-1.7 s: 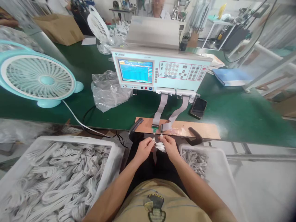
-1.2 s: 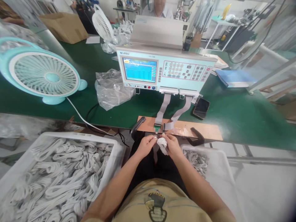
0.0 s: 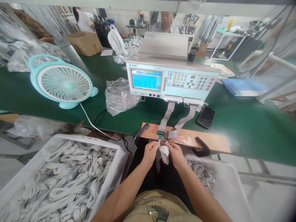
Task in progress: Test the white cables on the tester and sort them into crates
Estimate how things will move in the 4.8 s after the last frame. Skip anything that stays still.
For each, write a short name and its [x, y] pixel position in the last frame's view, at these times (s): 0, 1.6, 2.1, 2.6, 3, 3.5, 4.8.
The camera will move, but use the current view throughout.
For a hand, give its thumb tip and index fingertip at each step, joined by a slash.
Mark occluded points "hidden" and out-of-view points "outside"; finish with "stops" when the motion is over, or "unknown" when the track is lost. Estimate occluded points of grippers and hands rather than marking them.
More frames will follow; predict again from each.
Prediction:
coiled white cable: hidden hidden hidden [126, 164] [160, 167] [163, 173] [166, 155]
right hand: [166, 143]/[163, 142] [166, 143]/[163, 145] [166, 143]/[163, 145] [167, 143]/[164, 145] [165, 145]/[164, 150] [184, 176]/[180, 170] [166, 144]/[164, 148]

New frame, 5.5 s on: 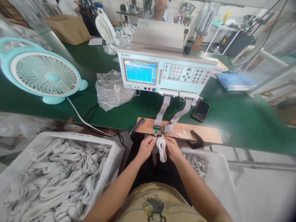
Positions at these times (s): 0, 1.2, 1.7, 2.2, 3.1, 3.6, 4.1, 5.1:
coiled white cable: [161, 149] [161, 146] [161, 147] [161, 147] [171, 161] hidden hidden hidden
coiled white cable: hidden hidden hidden hidden [154, 164] [160, 168] [155, 170] [161, 149]
left hand: [157, 139]/[157, 145] [156, 139]/[156, 144] [64, 187]/[70, 179] [53, 185]/[57, 176] [156, 146]/[157, 147] [163, 154]/[162, 151] [157, 155]/[163, 158] [157, 143]/[156, 147]

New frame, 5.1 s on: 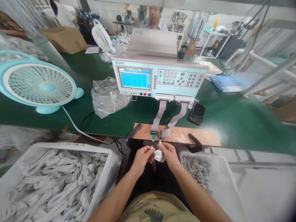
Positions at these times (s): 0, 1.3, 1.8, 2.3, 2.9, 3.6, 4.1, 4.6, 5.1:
coiled white cable: hidden hidden hidden [40, 175] [146, 167] [158, 165] [163, 155] [160, 160] [157, 174]

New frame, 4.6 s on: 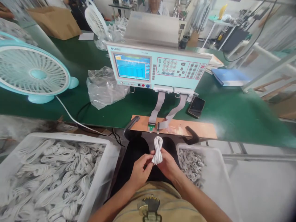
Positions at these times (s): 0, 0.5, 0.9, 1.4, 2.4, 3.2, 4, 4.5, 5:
coiled white cable: [158, 150] [154, 163] [157, 161] [160, 148] [156, 146] stops
left hand: [153, 162]/[156, 159] [150, 154]/[153, 157] [157, 151]/[157, 156] [156, 147]/[158, 142] [151, 136]/[153, 141] [152, 133]/[152, 140] unknown
right hand: [159, 155]/[156, 151] [159, 160]/[155, 152] [160, 153]/[158, 154] [161, 139]/[161, 142] [157, 135]/[156, 137] stops

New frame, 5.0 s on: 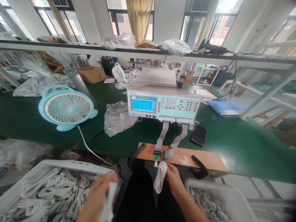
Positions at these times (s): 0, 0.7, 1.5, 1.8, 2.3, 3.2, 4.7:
coiled white cable: [160, 177] [170, 190] hidden hidden hidden hidden hidden
coiled white cable: hidden [157, 204] [160, 211] [163, 204] [155, 208] [163, 178] [163, 176]
right hand: [163, 164]/[160, 165] [170, 174]/[172, 180] [167, 203]/[164, 203] [166, 191]/[164, 196] [161, 205]/[154, 203] [164, 166]/[161, 168] [164, 163]/[161, 165]

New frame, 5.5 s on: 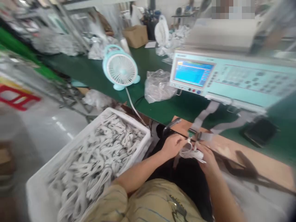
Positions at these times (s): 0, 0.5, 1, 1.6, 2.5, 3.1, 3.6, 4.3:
coiled white cable: hidden hidden hidden [183, 158] [185, 159] [184, 159] [186, 160] [190, 168]
left hand: [184, 141]/[183, 145] [125, 140]/[124, 138] unknown
right hand: [195, 144]/[192, 143] [195, 144]/[192, 144] [196, 144]/[191, 144] [195, 145]/[192, 149] [266, 72]/[285, 60] [258, 85]/[268, 77] [202, 148]/[194, 147] [196, 145]/[194, 151]

